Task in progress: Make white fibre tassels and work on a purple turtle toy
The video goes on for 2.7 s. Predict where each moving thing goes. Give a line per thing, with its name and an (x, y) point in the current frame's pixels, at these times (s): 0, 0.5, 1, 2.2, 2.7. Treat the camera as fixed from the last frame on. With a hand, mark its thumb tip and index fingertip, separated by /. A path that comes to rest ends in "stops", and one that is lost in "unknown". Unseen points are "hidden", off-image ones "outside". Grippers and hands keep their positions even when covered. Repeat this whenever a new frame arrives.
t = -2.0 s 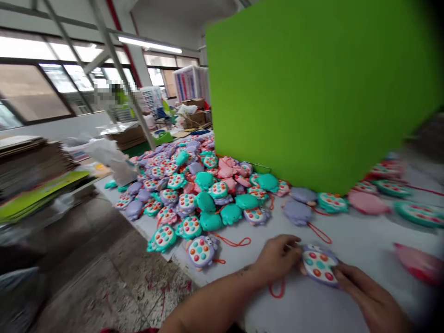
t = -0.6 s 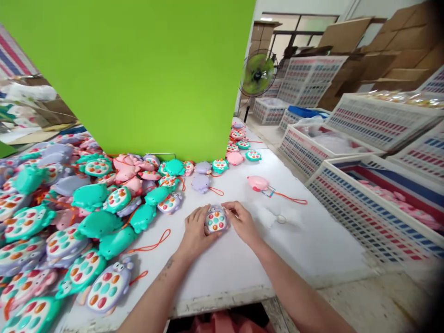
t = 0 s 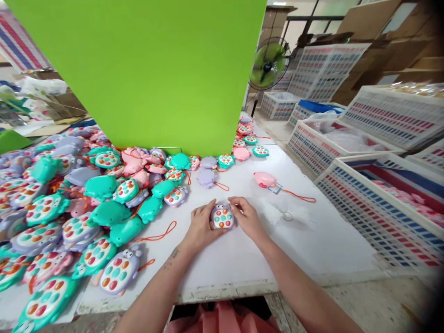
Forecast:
left hand: (226, 231)/(216, 200) (225, 233)/(216, 198) (227, 233)/(215, 198) (207, 203)/(219, 212) (234, 231)/(223, 211)

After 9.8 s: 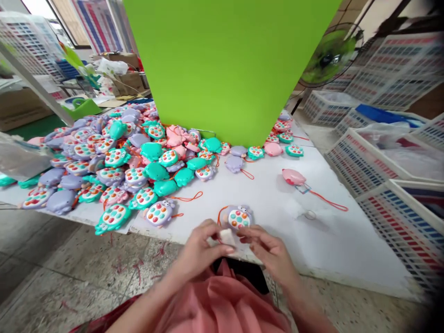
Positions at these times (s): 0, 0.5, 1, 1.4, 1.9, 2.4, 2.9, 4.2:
small white wiping pad: (227, 238) (262, 213) (242, 199) (234, 201) (233, 205) (233, 201) (235, 202) (251, 198)
left hand: (228, 247)/(222, 241) (253, 227)/(237, 202) (249, 231)/(234, 206) (249, 230)/(231, 205) (249, 232)/(231, 207) stops
right hand: (249, 242)/(242, 233) (263, 216)/(259, 211) (245, 201)/(245, 200) (240, 205)/(240, 203) (237, 206)/(237, 205) (238, 201)/(238, 202) (241, 205)/(242, 204) (252, 198)/(255, 197)

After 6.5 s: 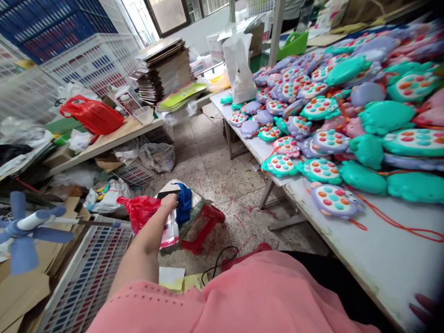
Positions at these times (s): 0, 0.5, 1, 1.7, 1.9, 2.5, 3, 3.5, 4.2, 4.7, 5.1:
white pen cap: hidden hidden (224, 192) outside outside outside outside outside outside outside outside
left hand: (181, 202)/(177, 201) (176, 200)/(173, 198) (228, 195)/(224, 191) outside unknown

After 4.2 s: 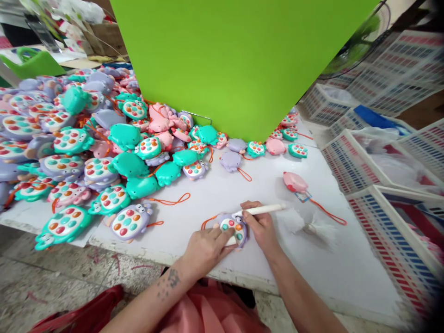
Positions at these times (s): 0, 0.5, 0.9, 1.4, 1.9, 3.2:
white marker pen: (260, 210) (260, 210) (262, 209) (267, 210) (264, 242) (232, 305)
white pen cap: (230, 241) (230, 241) (230, 241) (227, 235) (228, 247) (205, 295)
left hand: (236, 247)/(233, 230) (235, 246)/(233, 229) (235, 247)/(233, 230) (234, 244)/(230, 228) (235, 262)/(232, 236) (195, 277)/(197, 290)
right hand: (244, 212)/(244, 209) (244, 212)/(244, 210) (245, 211)/(244, 208) (251, 211)/(251, 206) (246, 247)/(242, 242) (237, 329)/(227, 305)

